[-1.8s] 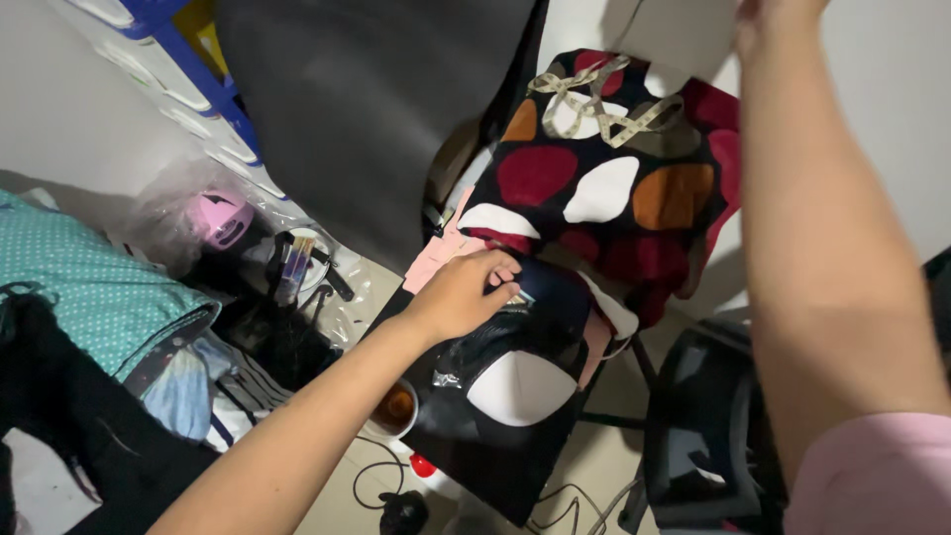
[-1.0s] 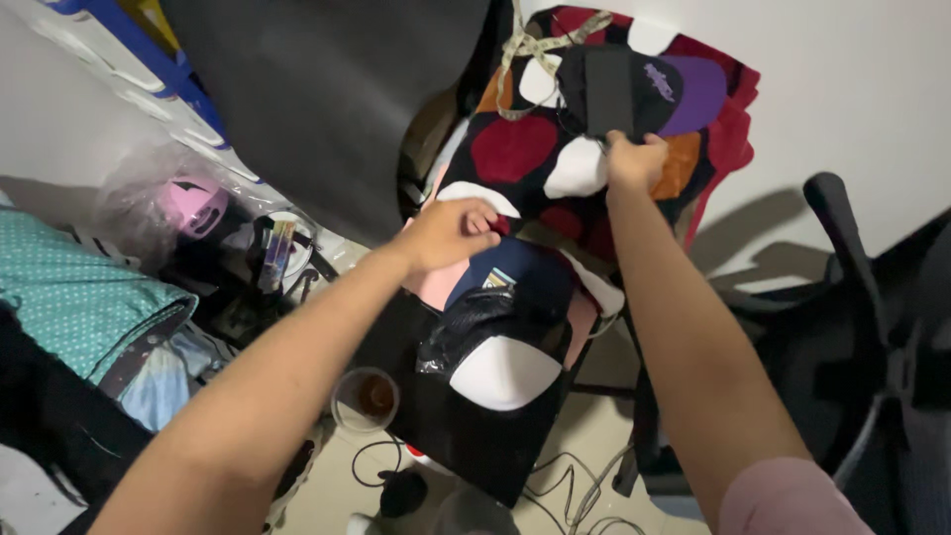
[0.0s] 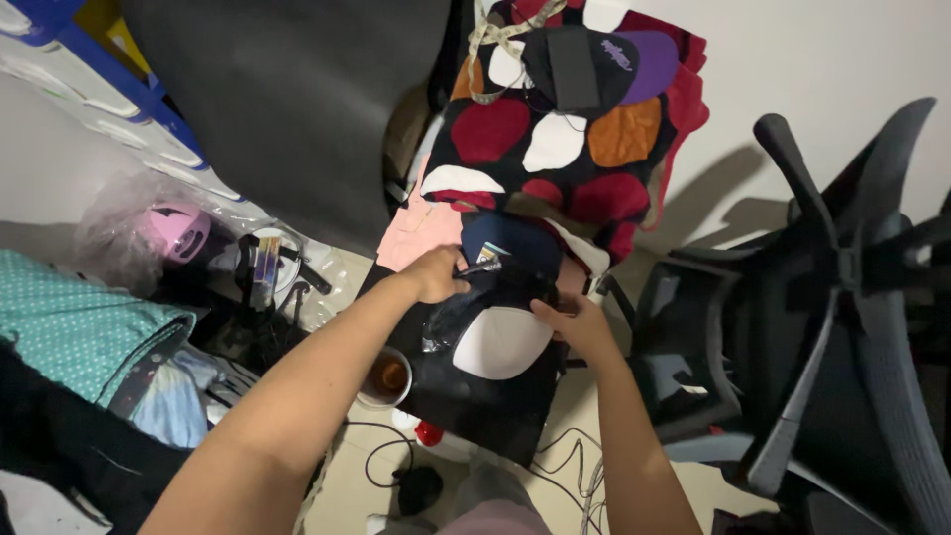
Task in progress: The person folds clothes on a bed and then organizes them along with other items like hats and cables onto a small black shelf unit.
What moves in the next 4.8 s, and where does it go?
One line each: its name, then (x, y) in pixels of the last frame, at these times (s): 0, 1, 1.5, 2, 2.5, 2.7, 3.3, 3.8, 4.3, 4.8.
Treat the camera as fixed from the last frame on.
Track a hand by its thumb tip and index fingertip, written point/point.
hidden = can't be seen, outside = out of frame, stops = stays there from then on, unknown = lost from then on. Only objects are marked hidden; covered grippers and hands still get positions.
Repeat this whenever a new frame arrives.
black smartphone: (572, 68) (572, 68) (572, 68) (566, 82) (554, 80) (555, 80) (539, 62) (518, 33) (576, 140) (557, 148)
black and white trucker cap: (501, 327) (537, 177) (661, 20) (640, 53) stops
navy Quiksilver cap: (508, 248) (508, 248) (508, 248) (508, 248) (508, 248) (508, 248) (508, 248) (508, 248) (508, 248) (487, 322)
left hand: (467, 290)/(461, 272) (417, 149)/(449, 171) (436, 230)/(446, 233) (435, 243)/(440, 245) (424, 250)/(428, 254) (422, 251)/(428, 255) (420, 252)/(430, 253) (404, 261)/(415, 261) (404, 264)/(411, 265) (417, 258)/(423, 258)
right hand: (540, 307)/(554, 299) (604, 223)/(586, 194) (672, 76)/(651, 71) (582, 104)/(581, 113) (565, 106)/(557, 124) (568, 104)/(558, 116) (559, 88)/(548, 84) (573, 63)/(553, 56) (610, 149)/(625, 154) (531, 282)/(561, 248)

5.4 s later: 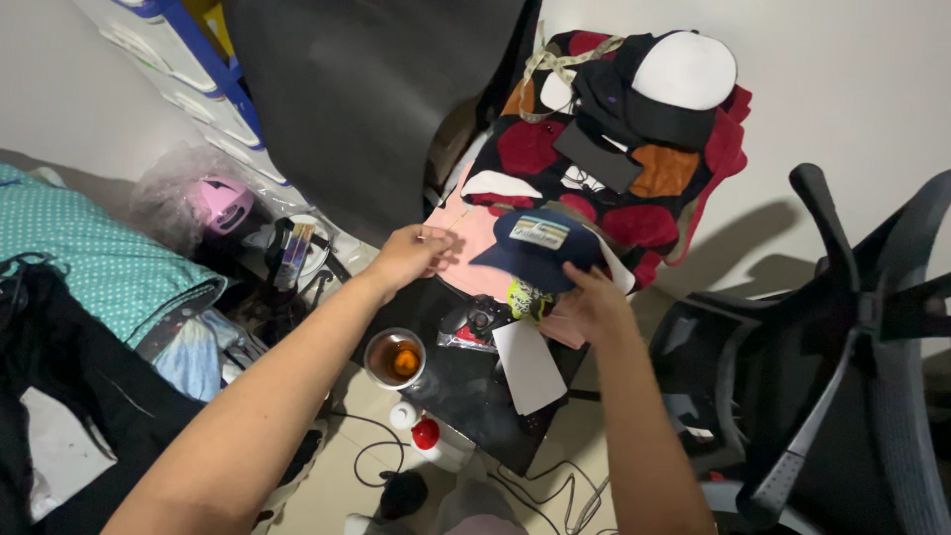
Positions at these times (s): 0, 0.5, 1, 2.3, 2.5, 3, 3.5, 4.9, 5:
navy Quiksilver cap: (541, 247) (582, 158) (677, 39) (681, 108) (681, 108) (681, 108) (681, 108) hidden hidden
black zip case: hidden (533, 261) (533, 261) (517, 254) (502, 241) (367, 263) (344, 279) (385, 336) (386, 336)
white paper sheets: (529, 366) (529, 366) (529, 366) (529, 366) (529, 366) (529, 366) (529, 366) (542, 368) (549, 383)
left hand: (447, 238)/(454, 241) (441, 236)/(443, 238) (406, 254)/(406, 259) (427, 249)/(428, 244) (410, 251)/(413, 246) (352, 274)/(351, 270) (339, 293)/(329, 287) (374, 312)/(367, 294) (373, 313)/(366, 296)
right hand: (567, 266)/(569, 251) (632, 200)/(613, 173) (712, 64)/(704, 60) (552, 285)/(556, 247) (538, 281)/(557, 241) (421, 292)/(428, 255) (401, 316)/(409, 275) (563, 400)/(565, 379) (576, 398)/(581, 385)

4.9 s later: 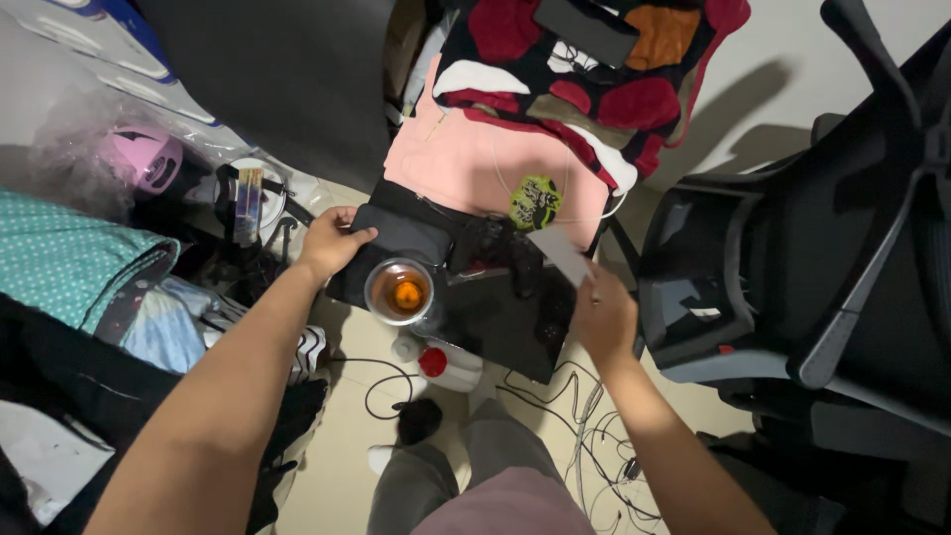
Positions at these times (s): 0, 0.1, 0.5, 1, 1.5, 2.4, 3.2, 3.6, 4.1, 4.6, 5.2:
black zip case: (401, 238) (403, 239) (436, 208) stops
white paper sheets: (562, 254) (572, 266) (524, 317) (588, 264) (621, 278) (598, 263) (522, 205) (510, 230) stops
lime green power strip with white cable: (535, 202) (535, 202) (535, 202) (535, 202) (535, 202) (535, 202) (535, 202) (535, 202) (524, 191) (585, 212) (613, 204)
left hand: (373, 232)/(360, 215) (372, 233)/(360, 217) (379, 228)/(360, 212) (363, 220)/(347, 201) (499, 256)/(516, 203) (508, 256)/(530, 207) (490, 263)/(510, 217) (509, 197)/(510, 195) (505, 217)/(504, 172) (515, 191)/(502, 179) (510, 153)/(506, 163)
right hand: (586, 282)/(585, 262) (601, 277)/(603, 263) (543, 317)/(546, 299) (607, 272)/(615, 257) (636, 294)/(640, 287) (611, 278)/(623, 269) (545, 218)/(541, 204) (549, 203)/(569, 189) (518, 189)/(544, 183) (585, 205)/(587, 211) (615, 195)/(609, 194)

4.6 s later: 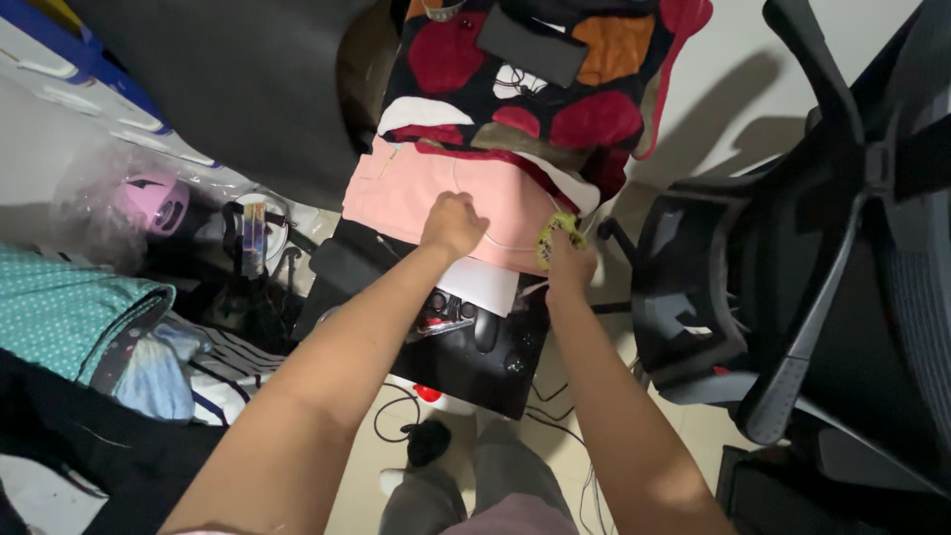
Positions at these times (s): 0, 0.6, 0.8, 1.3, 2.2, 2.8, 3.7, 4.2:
lime green power strip with white cable: (560, 238) (581, 234) (586, 234) (594, 211) (500, 44) outside outside outside
left hand: (485, 221)/(472, 210) (468, 188)/(467, 198) (467, 190)/(458, 204) (442, 191)/(466, 173) (431, 131)/(403, 62) (355, 136)/(329, 103) (370, 175)/(351, 145) (424, 131)/(458, 72)
right hand: (559, 231)/(563, 236) (582, 224)/(577, 221) (586, 222)/(586, 215) (595, 189)/(604, 174) (539, 34)/(529, 21) outside outside (516, 178)/(558, 97)

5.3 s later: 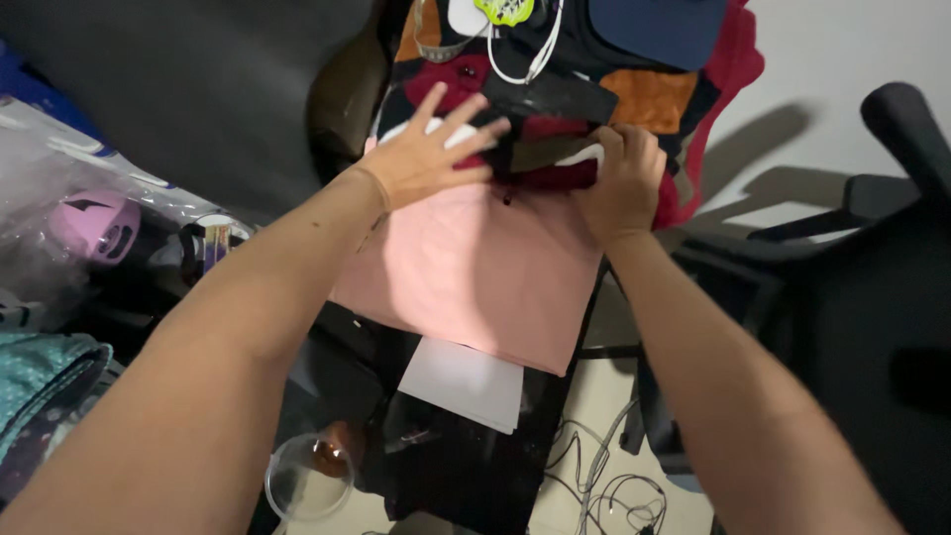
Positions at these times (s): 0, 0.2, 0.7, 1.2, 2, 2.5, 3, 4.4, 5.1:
folded spotted blanket: (553, 89) (554, 91) (563, 107) (567, 129) (573, 96) (581, 132) stops
left hand: (452, 176)/(486, 171) (460, 154)/(477, 149) (462, 151)/(483, 146) (454, 206)/(480, 182) (466, 183)/(458, 166) (314, 213)/(339, 191) outside outside outside
right hand: (579, 179)/(595, 133) (586, 179)/(595, 135) (585, 179)/(600, 138) (576, 225)/(597, 176) (601, 199)/(597, 165) (586, 215)/(619, 192) (311, 285)/(321, 264) outside outside

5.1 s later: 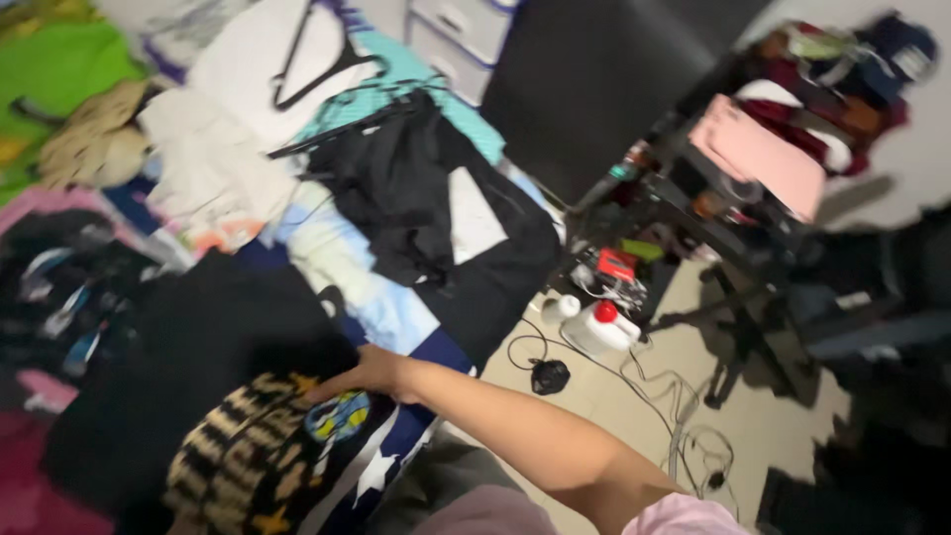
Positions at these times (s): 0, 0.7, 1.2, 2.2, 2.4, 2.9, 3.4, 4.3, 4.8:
folded clothes stack with black printed sweatshirt: (215, 401) (583, 243) (902, 48) outside outside outside outside outside outside
left hand: (280, 433)/(311, 429) (484, 304)/(493, 290) (764, 108)/(750, 108) outside outside outside (841, 28)/(807, 34) (853, 40)/(800, 80) (908, 9)/outside
right hand: (321, 401)/(331, 384) (683, 243)/(634, 251) (886, 7)/(827, 46) outside outside outside outside outside outside

